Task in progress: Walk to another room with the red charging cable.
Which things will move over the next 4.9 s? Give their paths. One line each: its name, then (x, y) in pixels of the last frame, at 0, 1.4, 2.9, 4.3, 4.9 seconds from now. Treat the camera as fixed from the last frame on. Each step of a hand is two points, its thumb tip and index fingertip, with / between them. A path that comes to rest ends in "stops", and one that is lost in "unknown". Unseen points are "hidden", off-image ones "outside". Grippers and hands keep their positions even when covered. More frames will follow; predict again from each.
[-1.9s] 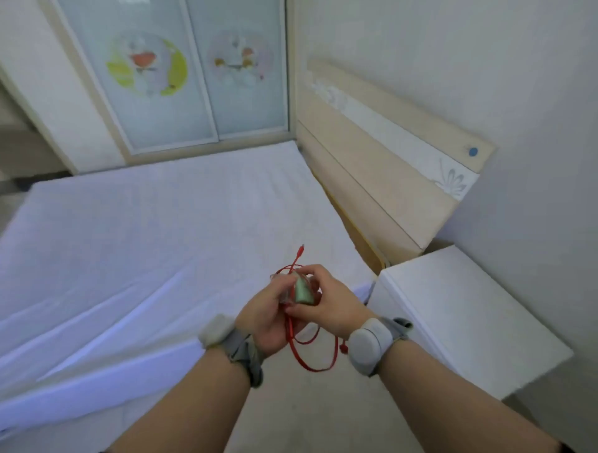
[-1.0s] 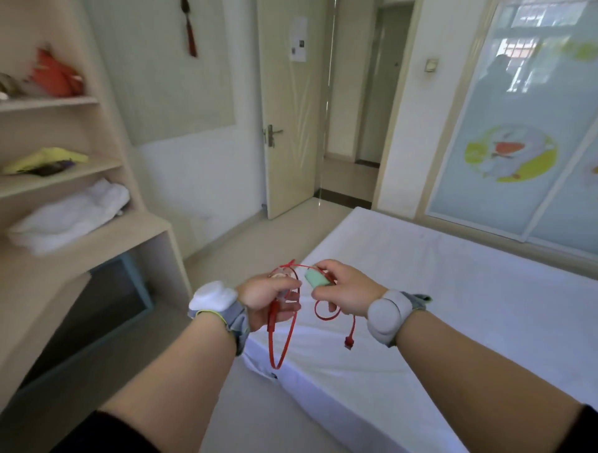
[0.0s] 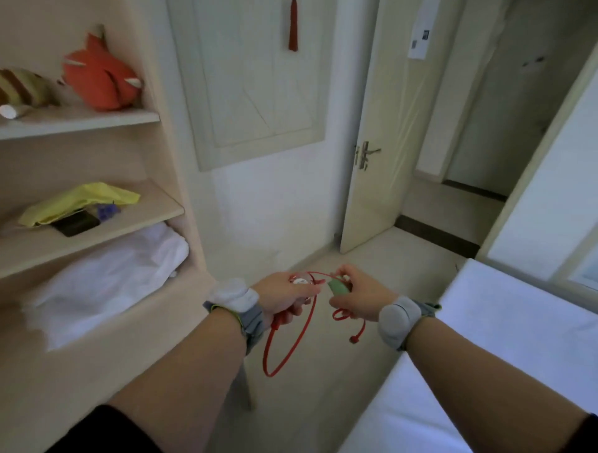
red retractable charging cable: (301, 286) (404, 157) (481, 124) (464, 107) (428, 99)
green charger head: (338, 288) (426, 157) (494, 121) (469, 106) (434, 102)
left hand: (321, 286)/(307, 294) (394, 154)/(398, 155) (484, 124)/(483, 126) (466, 106)/(463, 109) (429, 97)/(427, 99)
right hand: (329, 298)/(332, 280) (418, 159)/(421, 157) (489, 123)/(490, 122) (466, 107)/(465, 107) (432, 103)/(430, 102)

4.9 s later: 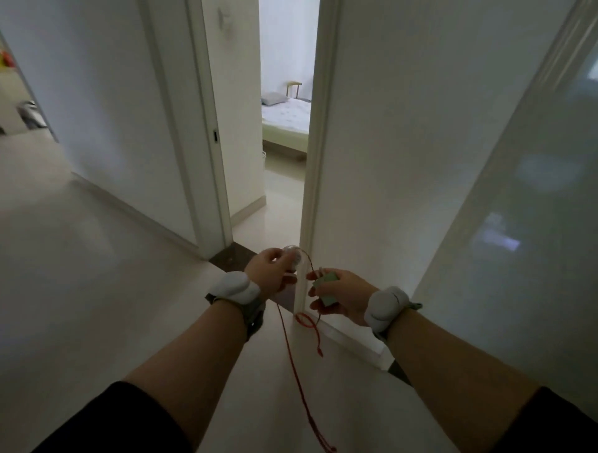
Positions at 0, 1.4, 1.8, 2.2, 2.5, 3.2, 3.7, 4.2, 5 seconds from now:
red retractable charging cable: (292, 257) (254, 117) (274, 112) (289, 100) (307, 94) (346, 83) (368, 90) (389, 92) (405, 87)
green charger head: (328, 288) (273, 135) (288, 123) (294, 110) (309, 106) (356, 107) (374, 89) (396, 89) (410, 85)
left hand: (294, 248)/(291, 253) (252, 108)/(254, 115) (280, 111)/(278, 116) (296, 101)/(294, 106) (310, 98)/(310, 98) (349, 88)/(348, 86) (369, 94)/(370, 95) (390, 94)/(389, 94) (405, 88)/(404, 89)
right hand: (314, 290)/(307, 279) (267, 138)/(267, 138) (283, 125)/(282, 123) (291, 113)/(289, 111) (305, 108)/(304, 107) (352, 109)/(351, 108) (371, 90)/(372, 88) (393, 89)/(394, 89) (407, 86)/(408, 85)

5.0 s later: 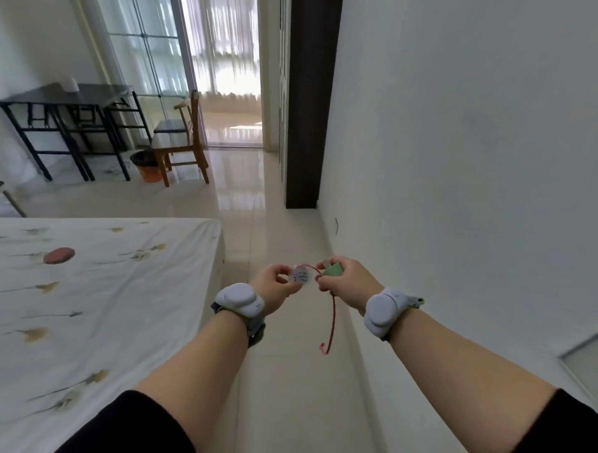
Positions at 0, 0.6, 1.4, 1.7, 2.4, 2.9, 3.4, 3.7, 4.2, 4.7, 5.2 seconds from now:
red retractable charging cable: (300, 276) (275, 174) (250, 119) (234, 110) (189, 97) (135, 89) (86, 88) (62, 87) (22, 88) outside outside
green charger head: (333, 271) (290, 168) (260, 115) (242, 104) (194, 92) (141, 85) (92, 84) (69, 84) (40, 89) (16, 91) (9, 111)
left hand: (302, 282)/(294, 274) (280, 176)/(274, 177) (252, 119)/(249, 122) (235, 109)/(232, 113) (192, 97)/(191, 99) (138, 90)/(137, 91) (87, 85)/(87, 85) (60, 83)/(61, 83) (18, 84)/(19, 83) outside outside
right hand: (318, 280)/(316, 270) (280, 171)/(279, 168) (254, 117)/(252, 115) (234, 105)/(234, 104) (189, 94)/(188, 93) (138, 87)/(136, 87) (90, 87)/(87, 86) (67, 87)/(64, 85) (40, 91)/(37, 90) (15, 93)/(12, 93) (8, 113)/(5, 113)

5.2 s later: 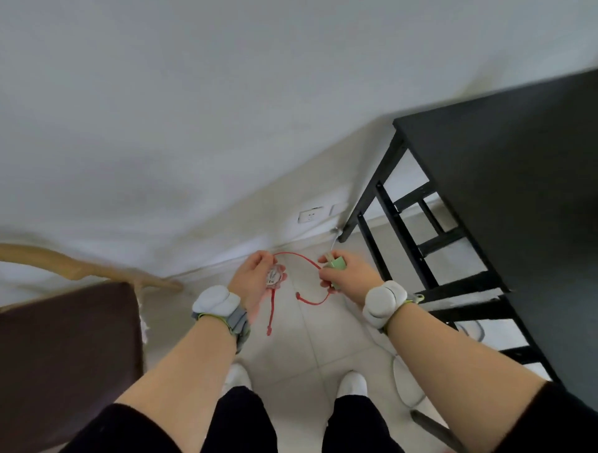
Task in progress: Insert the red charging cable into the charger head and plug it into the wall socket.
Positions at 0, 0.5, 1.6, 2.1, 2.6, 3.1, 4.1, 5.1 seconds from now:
red retractable charging cable: (274, 277) (270, 277) (274, 285) (260, 269) (300, 275) (275, 290) (282, 284) (280, 288)
green charger head: (336, 264) (305, 261) (295, 261) (304, 261) (296, 257) (298, 256) (301, 244) (291, 246)
left hand: (271, 256)/(275, 265) (272, 268)/(274, 271) (284, 247)/(282, 263) (260, 245)/(260, 248) (292, 261)/(289, 260) (285, 254)/(284, 259) (285, 249)/(289, 255) (285, 253)/(285, 258)
right hand: (321, 274)/(319, 265) (297, 266)/(295, 261) (287, 265)/(283, 259) (298, 266)/(293, 260) (289, 259)/(286, 254) (290, 259)/(287, 254) (300, 233)/(295, 241) (288, 241)/(284, 245)

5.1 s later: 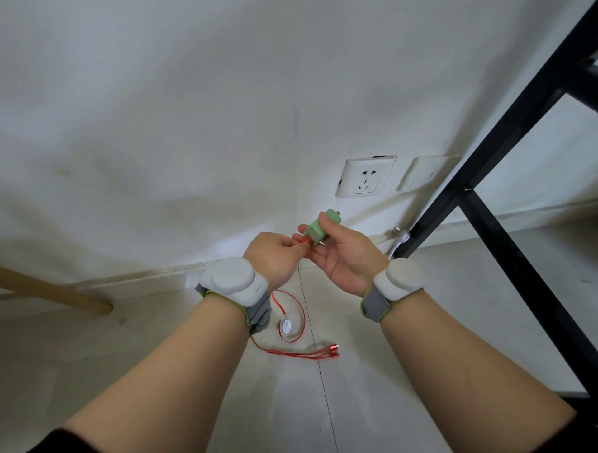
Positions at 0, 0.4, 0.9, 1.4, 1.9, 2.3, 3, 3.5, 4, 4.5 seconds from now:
red retractable charging cable: (286, 327) (288, 328) (294, 316) (311, 338) (318, 324) (328, 315) (335, 312) (327, 306) (323, 286) (312, 275)
green charger head: (322, 226) (323, 225) (336, 211) (333, 205) (378, 189) (374, 183) stops
left hand: (308, 240)/(307, 254) (308, 244)/(310, 256) (306, 223)/(313, 219) (332, 230)/(349, 248) (319, 240)/(328, 241) (312, 241)/(323, 243) (307, 244)/(318, 248) (313, 257)/(315, 254) (309, 245)/(316, 262) (304, 223)/(315, 233)
right hand: (317, 213)/(307, 224) (314, 218)/(307, 220) (331, 218)/(322, 201) (334, 208)/(320, 212) (383, 186)/(373, 196) (382, 178)/(370, 188) (372, 175)/(360, 189) (339, 245)/(330, 259) (347, 200)/(326, 208) (298, 257)/(298, 271)

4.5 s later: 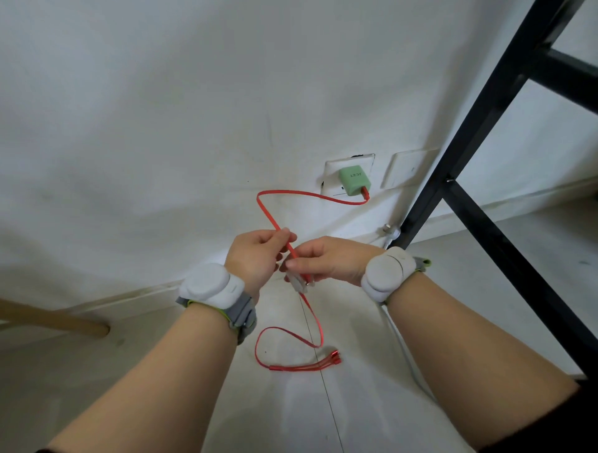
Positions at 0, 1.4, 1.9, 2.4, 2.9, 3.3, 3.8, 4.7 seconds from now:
red retractable charging cable: (297, 278) (305, 249) (307, 248) (323, 252) (327, 265) (343, 247) (375, 225) (376, 277)
left hand: (286, 227)/(297, 236) (295, 265)/(301, 281) (307, 267)/(306, 280) (343, 259)/(340, 276) (329, 257)/(336, 277) (339, 246)/(345, 262) (361, 248)/(354, 236) (317, 243)/(327, 241)
right hand: (282, 261)/(284, 276) (310, 224)/(292, 241) (310, 230)/(304, 236) (311, 230)/(316, 244) (313, 233)/(312, 247) (335, 213)/(327, 235) (356, 212)/(359, 222) (350, 182)/(362, 182)

